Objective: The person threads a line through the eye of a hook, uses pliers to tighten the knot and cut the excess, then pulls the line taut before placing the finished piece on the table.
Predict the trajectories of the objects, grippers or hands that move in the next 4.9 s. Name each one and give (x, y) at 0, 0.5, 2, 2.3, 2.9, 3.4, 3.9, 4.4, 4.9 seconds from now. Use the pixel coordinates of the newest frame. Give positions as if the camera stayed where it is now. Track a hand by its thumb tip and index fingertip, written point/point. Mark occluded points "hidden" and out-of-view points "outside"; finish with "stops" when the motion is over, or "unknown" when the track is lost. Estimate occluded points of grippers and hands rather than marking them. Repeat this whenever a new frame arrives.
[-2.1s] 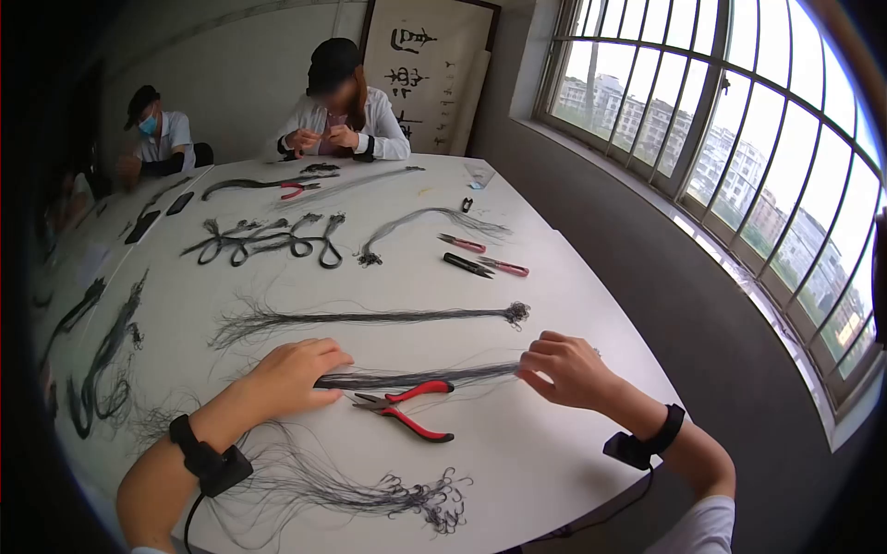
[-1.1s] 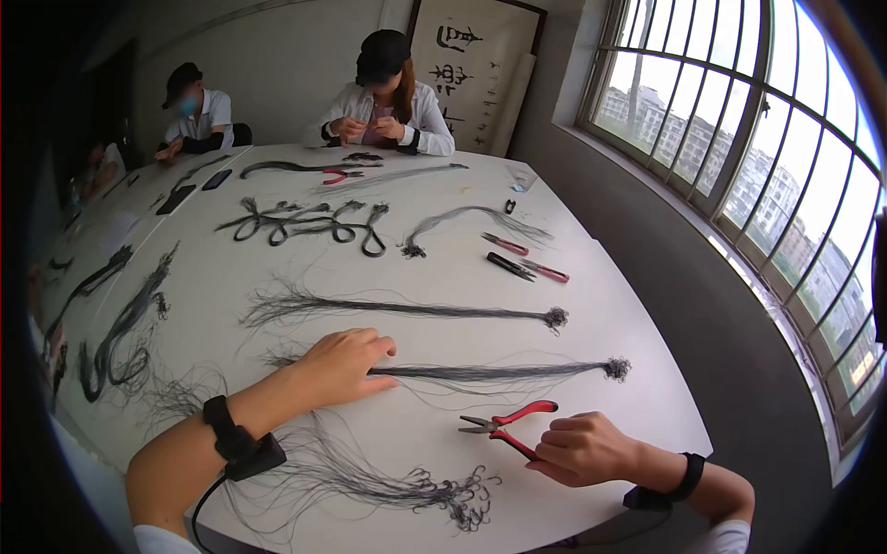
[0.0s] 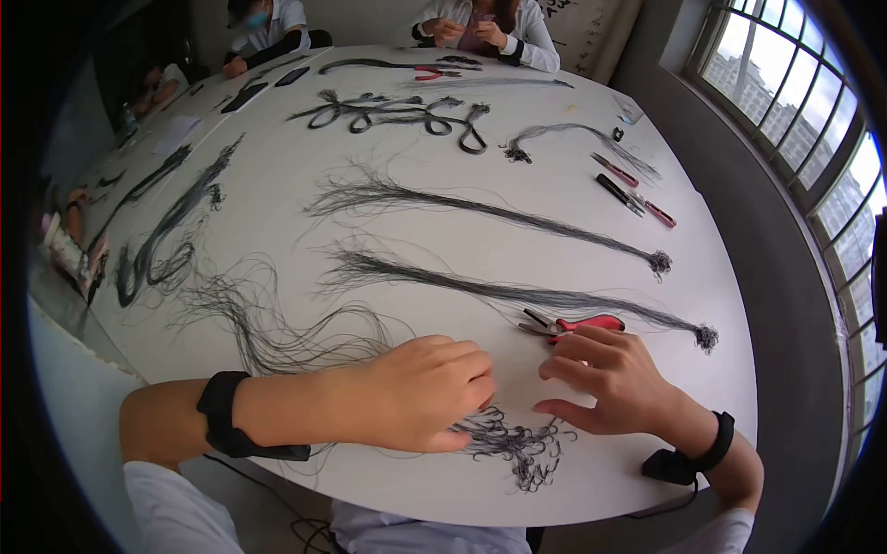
fishing hook with dark line: hidden (497, 383) (517, 362) (514, 364) (517, 356) (517, 360) stops
left hand: (467, 429)/(469, 405) (481, 390)/(474, 373) (492, 365)/(502, 355) (490, 367)/(501, 359) (493, 361)/(501, 349) (493, 365)/(505, 353) stops
right hand: (542, 405)/(555, 374) (517, 386)/(519, 374) (534, 364)/(533, 354) (530, 369)/(529, 355) (531, 369)/(538, 353) (524, 366)/(534, 353) (533, 369)/(536, 359) (539, 373)/(529, 364) (539, 374)/(533, 367)

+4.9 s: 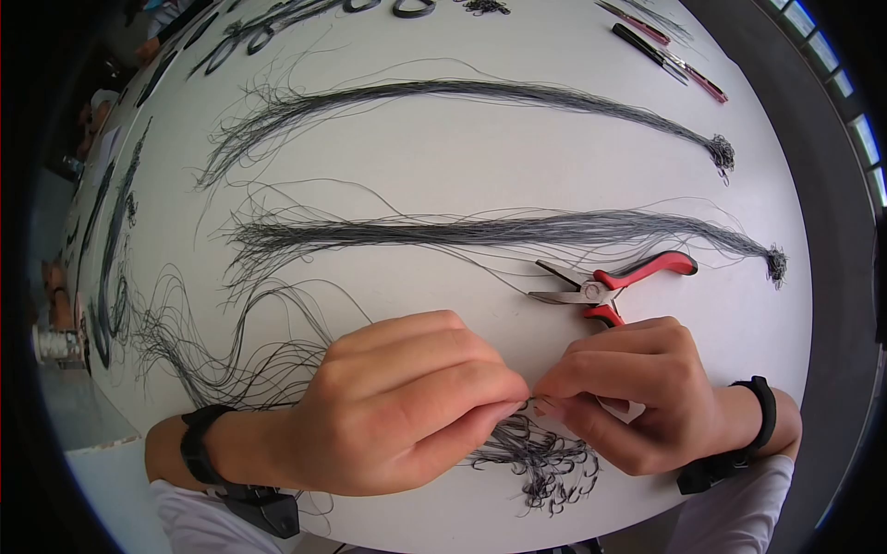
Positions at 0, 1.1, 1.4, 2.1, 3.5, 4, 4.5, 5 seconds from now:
fishing hook with dark line: (532, 397) (532, 402) (533, 405) (535, 414) (530, 415) stops
left hand: (488, 393)/(509, 388) (486, 397)/(511, 390) (489, 401)/(512, 392) (495, 410)/(521, 403) (494, 420)/(515, 405) (492, 417)/(510, 413) (487, 421)/(514, 419) (496, 423)/(507, 421)
right hand: (568, 401)/(558, 401) (558, 408)/(553, 403) (553, 418)/(555, 408) (548, 425)/(558, 418) (551, 413)/(553, 409) (554, 417)/(553, 413) stops

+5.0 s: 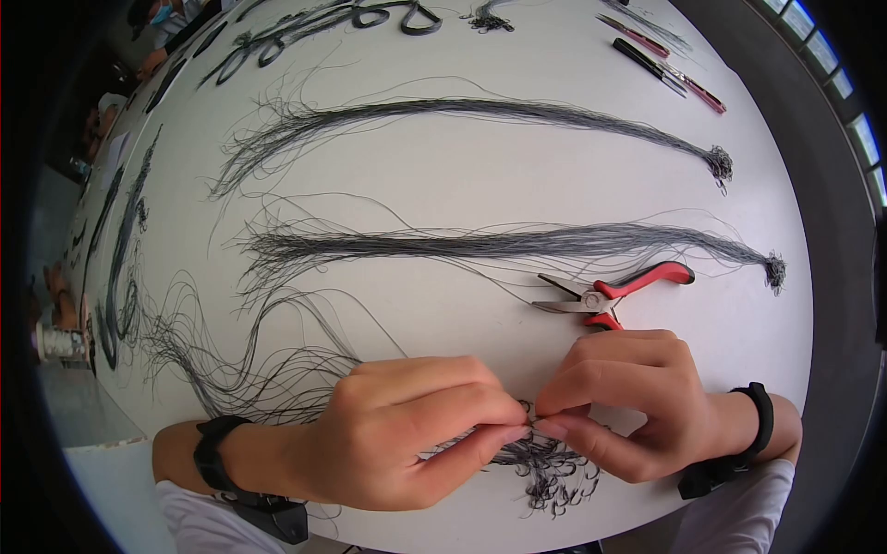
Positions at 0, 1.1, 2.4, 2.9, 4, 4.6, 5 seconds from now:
fishing hook with dark line: (531, 421) (525, 436) (536, 426) (538, 427) (530, 439) (534, 435) (537, 430)
left hand: (501, 424)/(511, 421) (493, 426)/(513, 423) (491, 427)/(514, 422) (495, 428)/(511, 427) (487, 426)/(516, 424) (483, 429)/(512, 430) (496, 429)/(518, 426)
right hand: (556, 421)/(549, 412) (532, 450)/(545, 432) (560, 432)/(557, 433) (560, 432)/(560, 437) (543, 451)/(541, 446) (542, 443)/(551, 430) (554, 424)/(549, 419)

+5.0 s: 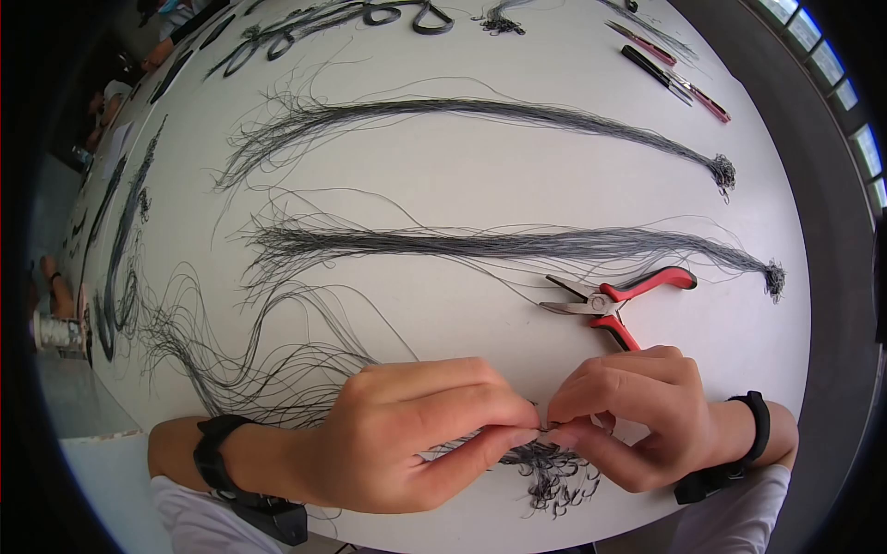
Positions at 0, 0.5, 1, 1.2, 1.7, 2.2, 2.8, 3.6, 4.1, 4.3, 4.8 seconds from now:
fishing hook with dark line: (545, 428) (548, 429) (547, 438) (539, 421) (547, 409) (551, 418) (553, 425) (549, 422) (547, 427) (548, 430) (540, 415)
right hand: (562, 422)/(557, 417) (570, 418)/(559, 419) (567, 424)/(558, 427) (561, 415)/(553, 408) (555, 421)/(553, 391) (564, 429)/(548, 416) (573, 410)/(552, 409) (573, 411)/(560, 409) (573, 416)/(557, 418) (573, 415)/(557, 423) (548, 423)/(548, 402)

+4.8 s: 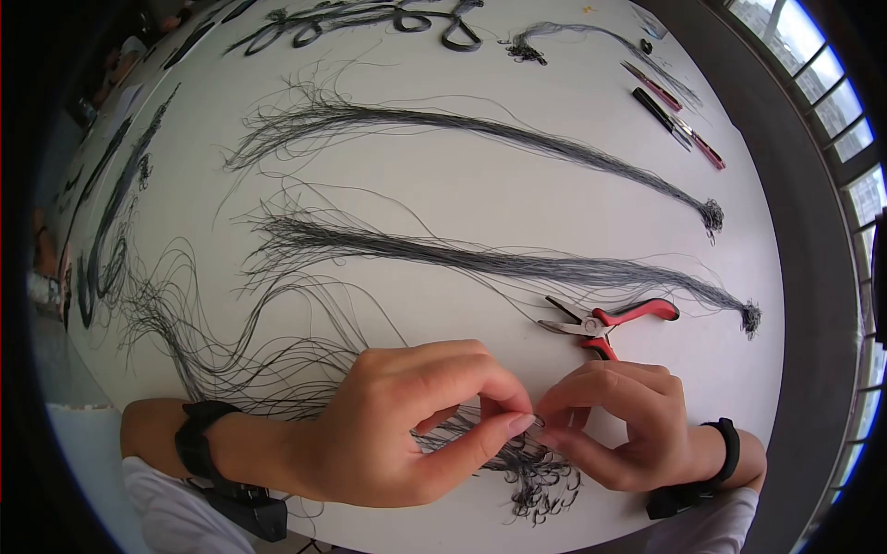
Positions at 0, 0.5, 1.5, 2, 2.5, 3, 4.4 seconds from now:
fishing hook with dark line: (538, 421) (536, 429) (540, 443) (538, 437) (540, 437) (537, 436) (533, 441)
left hand: (513, 425)/(518, 416) (512, 426)/(518, 420) (511, 439)/(523, 434) (507, 433)/(521, 429) stops
right hand: (543, 430)/(546, 409) (552, 434)/(548, 425) (550, 437)/(539, 433) (545, 432)/(543, 419) (547, 430)/(553, 421) (543, 435)/(543, 424) (543, 437)/(546, 429)

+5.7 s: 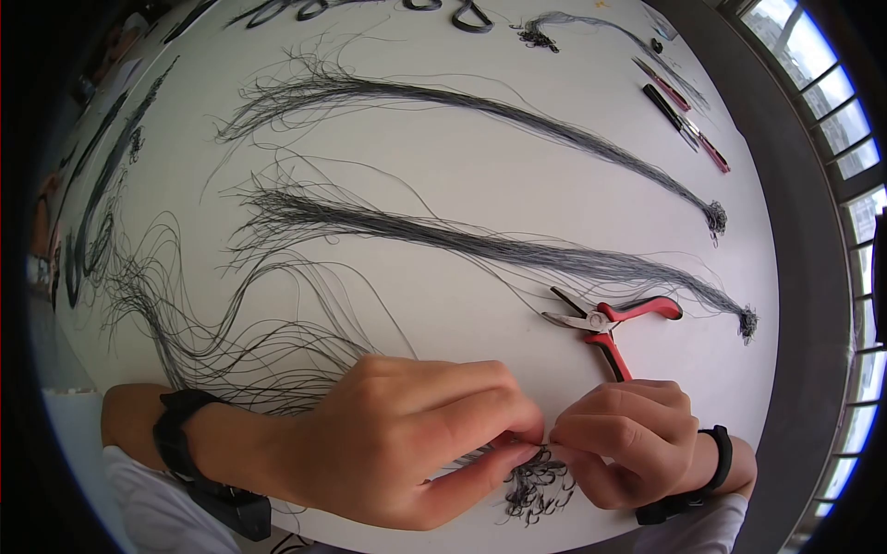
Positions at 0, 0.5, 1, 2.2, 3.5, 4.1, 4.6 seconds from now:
left hand: (498, 440)/(523, 432) (506, 435)/(519, 429) (504, 418)/(511, 420) (510, 432)/(515, 427) (507, 431)/(512, 428) (502, 461)/(505, 450) (539, 463)/(589, 496)
right hand: (558, 434)/(557, 427) (539, 441)/(549, 442) (565, 423)/(567, 417) (543, 430)/(559, 413) (560, 427)/(558, 424) (551, 438)/(562, 427) (544, 448)/(546, 444)

